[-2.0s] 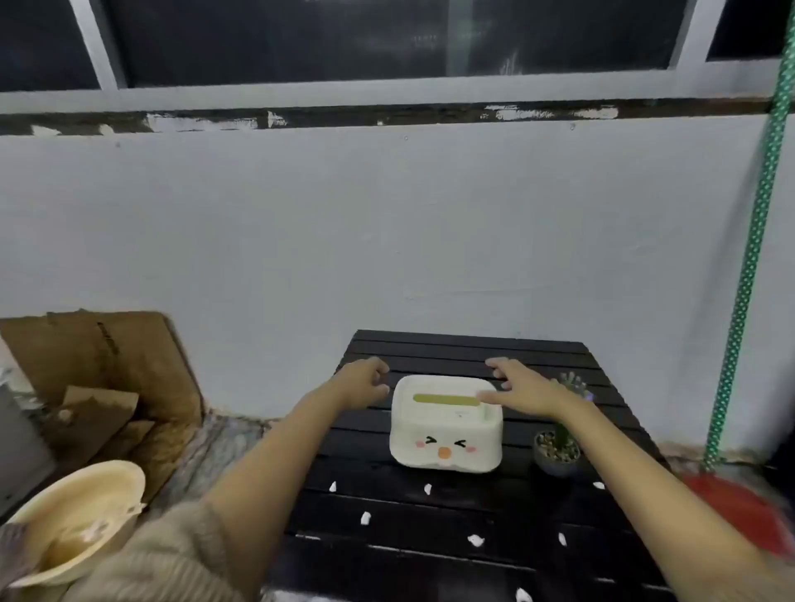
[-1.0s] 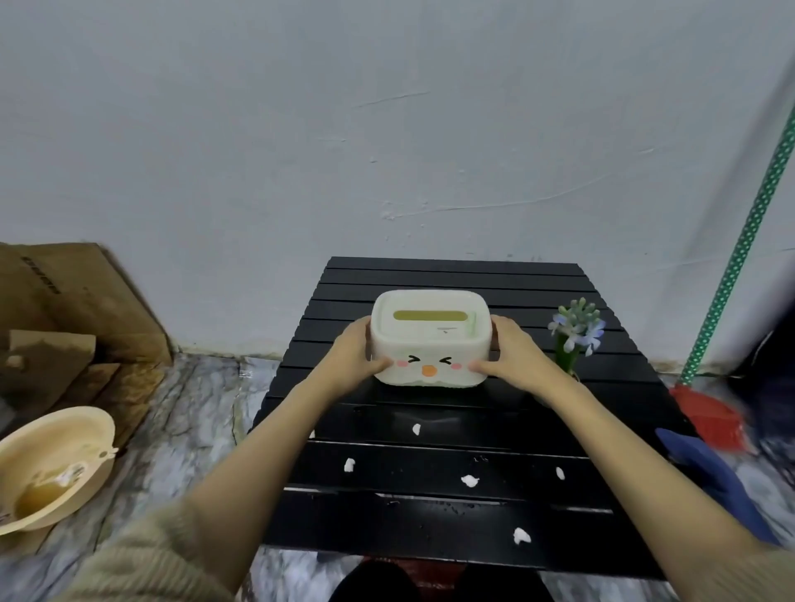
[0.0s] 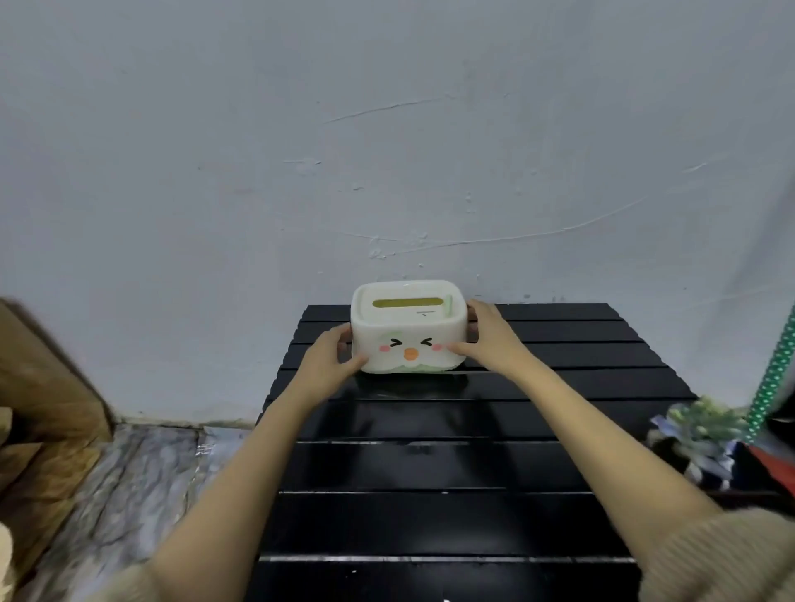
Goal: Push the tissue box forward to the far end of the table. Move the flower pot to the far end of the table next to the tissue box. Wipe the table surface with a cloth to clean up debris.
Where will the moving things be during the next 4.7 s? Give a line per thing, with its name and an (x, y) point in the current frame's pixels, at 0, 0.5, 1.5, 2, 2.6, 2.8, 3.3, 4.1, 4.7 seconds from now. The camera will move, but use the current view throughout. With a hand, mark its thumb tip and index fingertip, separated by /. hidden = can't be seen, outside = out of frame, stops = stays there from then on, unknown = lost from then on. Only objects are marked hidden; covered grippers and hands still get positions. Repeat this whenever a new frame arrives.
small gray pot with blue flower: (696, 465) (696, 465) (651, 477) (541, 330) (507, 399) stops
blue cloth: outside outside outside outside outside outside outside (568, 570) outside
left hand: (368, 354)/(359, 323) (401, 508)/(395, 455) (395, 519)/(390, 477) (395, 515)/(390, 476) (397, 514)/(394, 475) (398, 514)/(395, 476) (395, 525)/(391, 482) (334, 589)/(332, 533) outside
right hand: (431, 349)/(446, 310) (489, 470)/(501, 400) (616, 533)/(637, 481) (510, 371)/(534, 340) (516, 379)/(546, 330) (624, 456)/(638, 393) outside (584, 582)/(577, 531) outside/(705, 591)

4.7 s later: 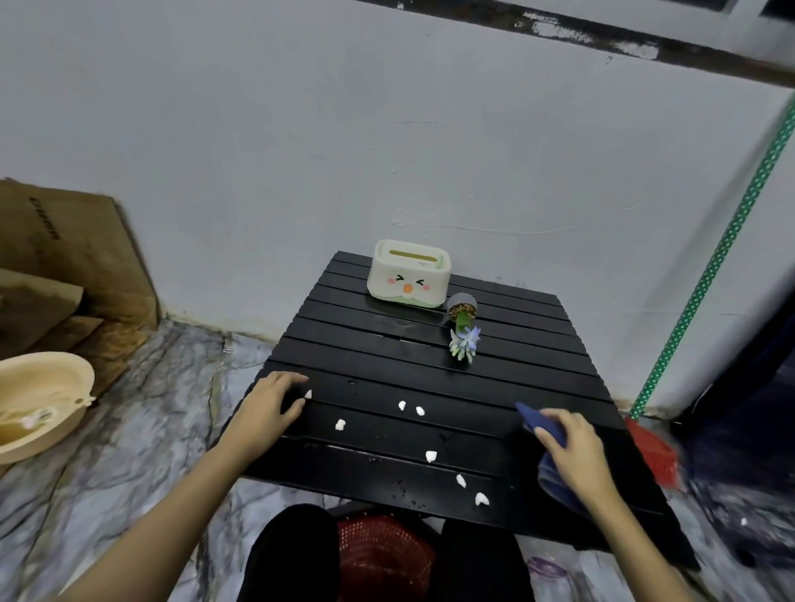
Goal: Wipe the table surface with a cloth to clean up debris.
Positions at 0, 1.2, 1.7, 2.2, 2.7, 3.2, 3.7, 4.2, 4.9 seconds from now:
blue cloth: (548, 447) (424, 400) (355, 489) (347, 380) (320, 397) (343, 493) (315, 410) (330, 480) (454, 405)
small white scrap: (308, 395) (308, 395) (308, 395) (308, 395) (309, 411) (316, 441) (316, 441) (339, 507) hidden
left hand: (302, 399)/(305, 377) (288, 407)/(294, 388) (289, 408)/(293, 389) (287, 407)/(290, 387) (286, 407)/(290, 389) (286, 407)/(290, 389) (285, 407)/(288, 389) (285, 408)/(290, 389) (296, 399)/(299, 379)
right hand: (539, 436)/(540, 419) (430, 397)/(428, 382) (366, 498)/(350, 469) (348, 374)/(336, 359) (331, 397)/(314, 386) (361, 491)/(339, 478) (331, 409)/(319, 394) (353, 478)/(332, 467) (464, 399)/(466, 385)

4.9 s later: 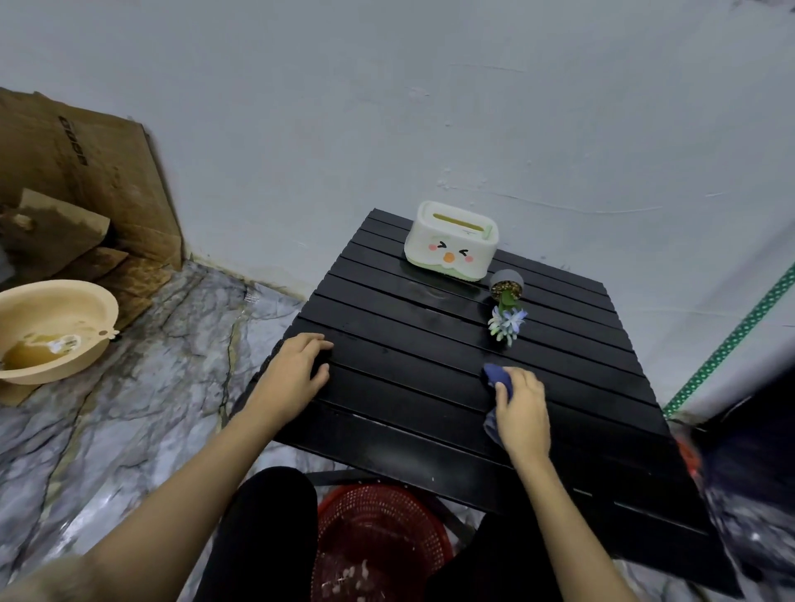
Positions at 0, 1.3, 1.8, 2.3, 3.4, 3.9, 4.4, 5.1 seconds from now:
blue cloth: (497, 391) (567, 469) (462, 402) (559, 387) (443, 392) (358, 381) (314, 318) (394, 370)
left hand: (326, 363)/(329, 342) (344, 372)/(349, 353) (343, 373)/(348, 355) (343, 373)/(348, 354) (309, 369)/(313, 348) (304, 371)/(304, 351) (301, 372)/(305, 346) (296, 366)/(300, 341)
right hand: (502, 384)/(505, 370) (560, 468)/(553, 446) (466, 401)/(461, 381) (566, 388)/(566, 378) (438, 391)/(433, 371) (361, 379)/(349, 358) (317, 315)/(312, 303) (401, 369)/(402, 348)

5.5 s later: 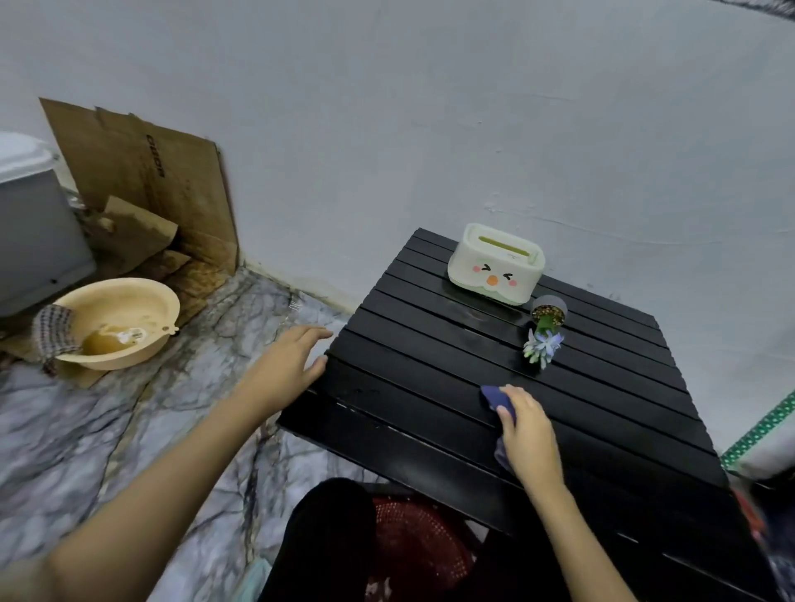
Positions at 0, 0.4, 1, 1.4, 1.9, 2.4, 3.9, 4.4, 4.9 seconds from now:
blue cloth: (498, 407) (331, 437) (323, 345) (572, 468) (496, 471) (503, 404) (433, 448) (638, 420) (671, 514)
left hand: (326, 353)/(332, 331) (312, 349)/(317, 327) (319, 341)/(325, 318) (382, 373)/(387, 352) (421, 392)/(424, 369) stops
right hand: (502, 407)/(504, 387) (334, 434)/(322, 410) (327, 341)/(315, 335) (573, 470)/(570, 442) (513, 470)/(505, 443) (526, 412)/(526, 393) (455, 449)/(448, 421) (654, 420)/(651, 411) (673, 504)/(674, 485)

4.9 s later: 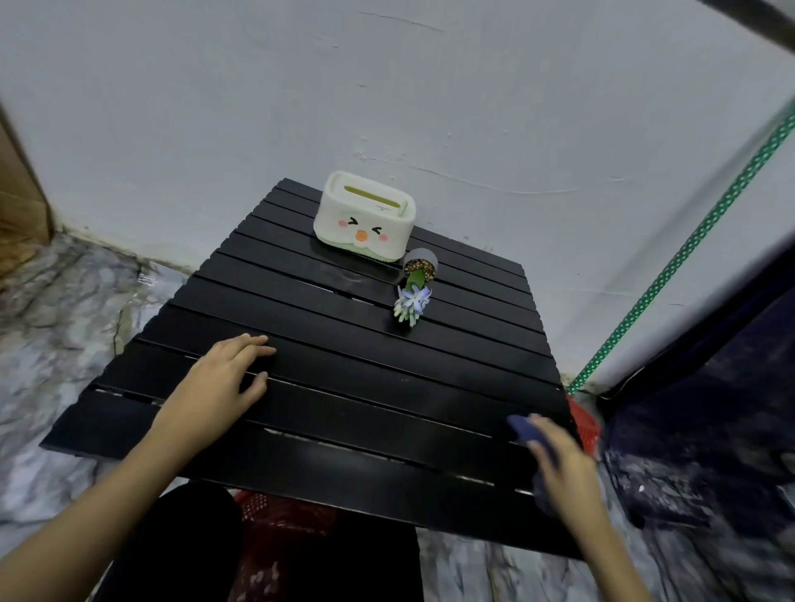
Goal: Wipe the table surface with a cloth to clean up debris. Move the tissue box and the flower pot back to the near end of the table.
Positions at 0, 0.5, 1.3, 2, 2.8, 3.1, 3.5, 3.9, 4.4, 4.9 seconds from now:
white tissue box with cartoon face: (365, 217) (365, 217) (365, 217) (365, 217) (359, 207) (350, 226) (356, 287) (355, 302) stops
blue cloth: (532, 441) (362, 383) (553, 435) hidden hidden (571, 466) stops
left hand: (266, 375)/(273, 348) (267, 375)/(274, 348) (266, 371)/(274, 342) (322, 222)/(316, 193) (329, 221)/(327, 184) (322, 249)/(309, 204) (329, 315)/(304, 261) (307, 330)/(296, 274) (257, 309)/(264, 281) (254, 309)/(264, 287)
right hand: (524, 440)/(526, 421) (371, 386)/(366, 364) (545, 437)/(555, 419) (402, 239)/(426, 219) (371, 231)/(401, 203) (372, 254)/(401, 211) (385, 320)/(409, 269) (398, 339)/(415, 286) (445, 293)/(455, 260) (428, 282)/(412, 245)

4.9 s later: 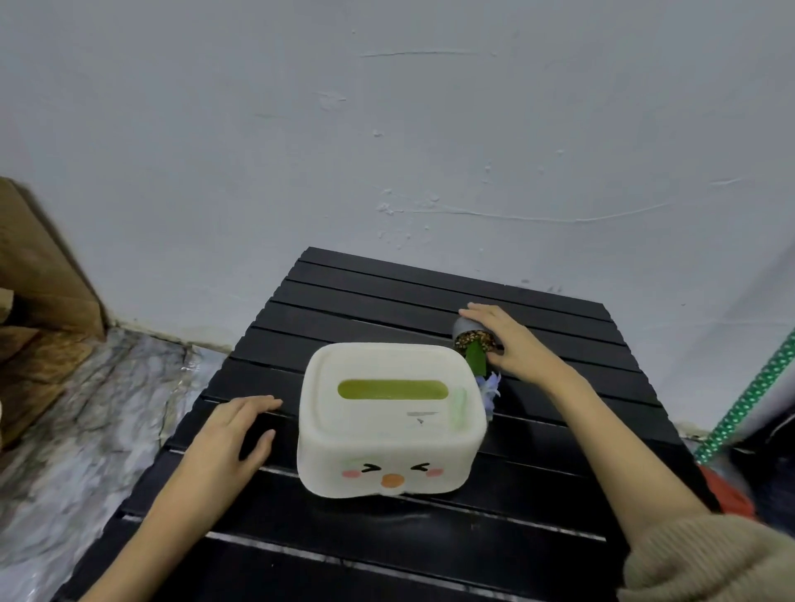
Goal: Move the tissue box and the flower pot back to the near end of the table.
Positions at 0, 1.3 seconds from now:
small gray pot with blue flower: (476, 355) (565, 398)
right hand: (487, 354)/(460, 311) (524, 427)/(541, 391)

